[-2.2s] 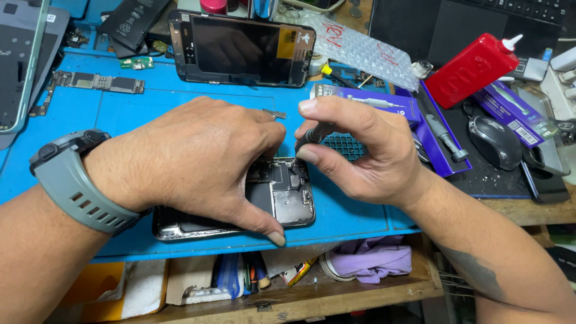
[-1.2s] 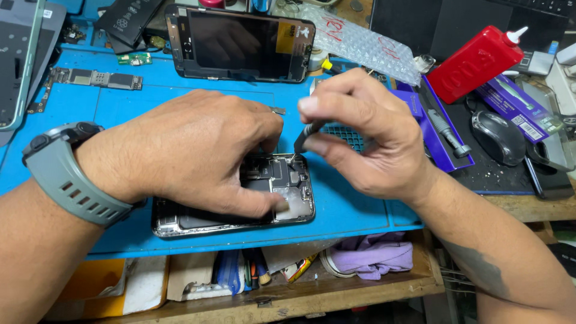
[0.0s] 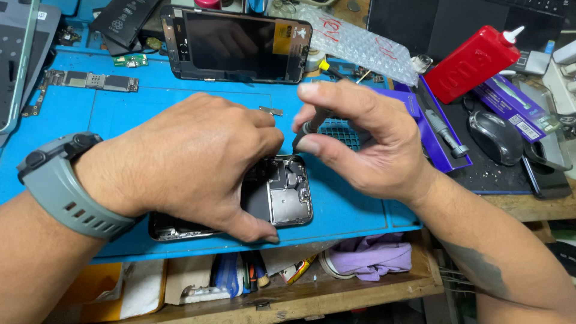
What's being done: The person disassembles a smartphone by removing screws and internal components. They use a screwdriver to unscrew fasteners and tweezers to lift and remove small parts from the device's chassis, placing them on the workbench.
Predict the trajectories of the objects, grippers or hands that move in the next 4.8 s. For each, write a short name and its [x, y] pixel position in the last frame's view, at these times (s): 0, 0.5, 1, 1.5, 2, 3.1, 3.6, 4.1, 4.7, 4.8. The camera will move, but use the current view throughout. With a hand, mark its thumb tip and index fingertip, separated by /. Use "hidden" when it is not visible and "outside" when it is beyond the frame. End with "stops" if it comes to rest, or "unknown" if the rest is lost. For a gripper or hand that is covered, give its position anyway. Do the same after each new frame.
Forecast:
grey precision screwdriver: [310, 127] [308, 123] [312, 119] [327, 136] [323, 139] [327, 148] [333, 156] [324, 156] [311, 156] [307, 158]
left hand: [263, 234]/[255, 159] [258, 242]/[253, 162] [260, 240]/[257, 157] [262, 246]/[265, 148] [262, 249]/[265, 150] [260, 253]/[263, 153] [259, 251]/[263, 162] stops
right hand: [304, 152]/[305, 91] [308, 148]/[307, 92] [304, 144]/[317, 76] [312, 158]/[342, 94] [305, 161]/[333, 104] [306, 174]/[346, 121] [312, 183]/[353, 142] [306, 179]/[341, 138] [295, 183]/[321, 145] [296, 180]/[316, 150]

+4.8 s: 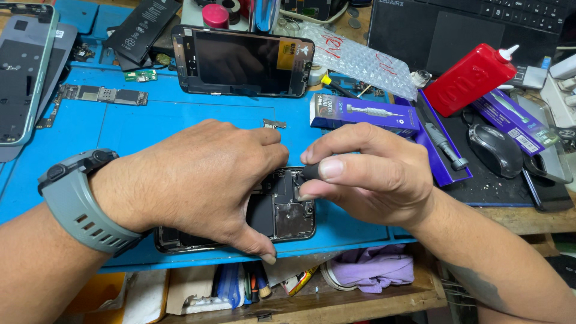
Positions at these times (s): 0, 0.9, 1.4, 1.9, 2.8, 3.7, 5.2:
grey precision screwdriver: [313, 171] [310, 170] [309, 173] [342, 176] [312, 184] [304, 184] [309, 170]
right hand: [301, 192]/[322, 164] [306, 193]/[319, 159] [305, 193]/[312, 168] [328, 193]/[362, 145] [304, 200]/[323, 164] [308, 213]/[307, 165] [318, 193]/[313, 143]

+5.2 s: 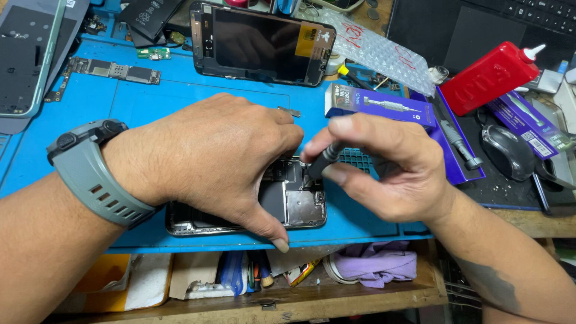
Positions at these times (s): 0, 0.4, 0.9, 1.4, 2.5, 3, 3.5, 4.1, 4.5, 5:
grey precision screwdriver: [326, 158] [333, 156] [360, 135] [401, 96] [318, 169] [312, 167] [307, 168] [309, 160] stops
small metal bracket: hidden hidden [308, 180] [288, 114] hidden hidden hidden hidden hidden hidden
left hand: [275, 249]/[276, 157] [282, 248]/[281, 159] [300, 196]/[297, 157] [293, 112]/[288, 101] [290, 117]/[274, 106] [294, 111]/[276, 102] [294, 112]/[276, 105] [255, 146]/[272, 131] [263, 172]/[277, 155] [276, 191]/[285, 171]
right hand: [333, 183]/[333, 130] [330, 179]/[337, 122] [350, 154]/[385, 79] [389, 109]/[474, 31] [314, 189]/[335, 141] [309, 187]/[327, 137] [297, 195]/[320, 142] [315, 191]/[316, 131] [320, 181]/[320, 123] [314, 183]/[316, 130]

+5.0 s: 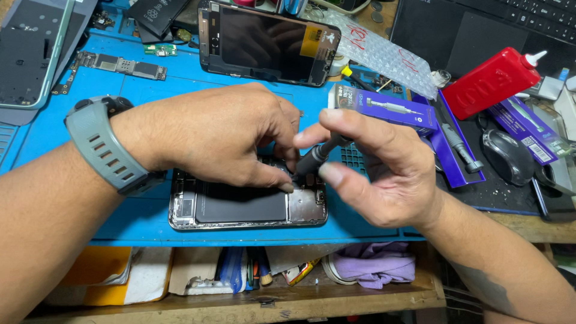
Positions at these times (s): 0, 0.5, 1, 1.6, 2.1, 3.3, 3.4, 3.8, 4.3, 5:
grey precision screwdriver: [316, 157] [322, 159] [337, 147] [410, 112] [359, 123] hidden hidden [315, 127] [350, 134] [350, 134]
purple screwdriver box: [383, 109] [383, 109] [383, 109] [383, 109] [383, 109] [383, 109] [383, 109] [383, 109] [370, 105] [376, 116]
bubble wrap pouch with red writing: [382, 54] [382, 54] [382, 54] [382, 54] [382, 54] [382, 54] [382, 54] [382, 54] [382, 41] [398, 37]
left hand: [282, 188]/[292, 168] [284, 186]/[286, 178] [283, 200]/[287, 173] [294, 97]/[277, 85] [286, 115]/[284, 104] [292, 101]/[274, 94] [291, 92]/[274, 85] [270, 226]/[269, 139] stops
right hand: [321, 181]/[326, 127] [320, 179]/[330, 119] [333, 166]/[354, 97] [407, 114]/[447, 63] [339, 142]/[344, 93] [329, 147]/[305, 104] [330, 145]/[308, 101] [336, 141]/[331, 111] [365, 82]/[371, 69] [368, 89]/[363, 76]

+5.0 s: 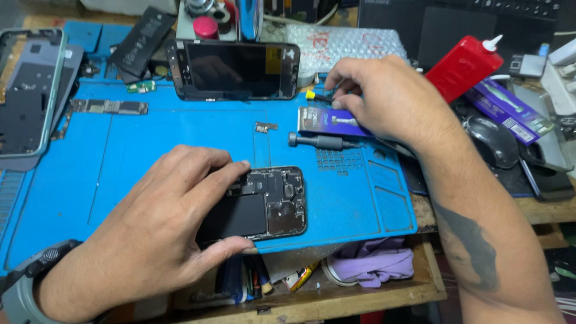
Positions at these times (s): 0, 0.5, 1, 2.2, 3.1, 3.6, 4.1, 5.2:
black screwdriver with yellow cap: [328, 99] [376, 68] [313, 140] [300, 143] [305, 154] [314, 151] [314, 150] [331, 136]
purple screwdriver box: [347, 124] [332, 130] stops
left hand: [248, 247]/[239, 165] [247, 248]/[239, 170] [251, 252]/[239, 169] [249, 247]/[240, 169] [252, 155]/[257, 140] [272, 178]/[287, 170] [283, 183]/[289, 175] [279, 179]/[281, 168]
right hand: [337, 99]/[331, 86] [363, 80]/[370, 62] [302, 156]/[322, 96] [290, 160]/[290, 120] [304, 164]/[301, 123] [311, 165]/[314, 121] [309, 168]/[313, 122] [326, 144]/[344, 85]

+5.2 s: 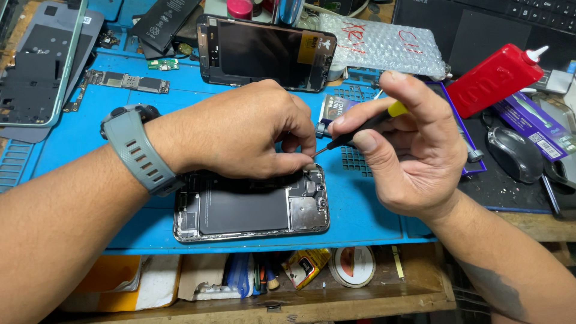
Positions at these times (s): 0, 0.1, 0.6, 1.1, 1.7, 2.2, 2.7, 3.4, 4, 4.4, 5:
opened smartphone chassis: [251, 202] [251, 202] [251, 202] [251, 202] [251, 200] [253, 203] [251, 174] stops
black screwdriver with yellow cap: [362, 129] [371, 121] [408, 97] [379, 146] [363, 157] [368, 168] stops
metal tweezers: hidden hidden hidden hidden hidden hidden [432, 158] [431, 161] [467, 166] [522, 222] outside
left hand: [303, 168]/[305, 158] [303, 159]/[303, 150] [285, 122]/[292, 112] [291, 123]/[281, 110] [263, 247]/[250, 168] [262, 249]/[267, 163] [267, 218]/[275, 133] [263, 220]/[271, 134] stops
right hand: [360, 136]/[392, 74] [374, 129]/[417, 68] [394, 105]/[433, 62] [359, 134]/[350, 118] [335, 153]/[334, 138] [366, 121]/[370, 112] [534, 132]/[541, 125] [426, 173]/[436, 162] [515, 186]/[522, 194] outside/[572, 216] outside/[338, 320]

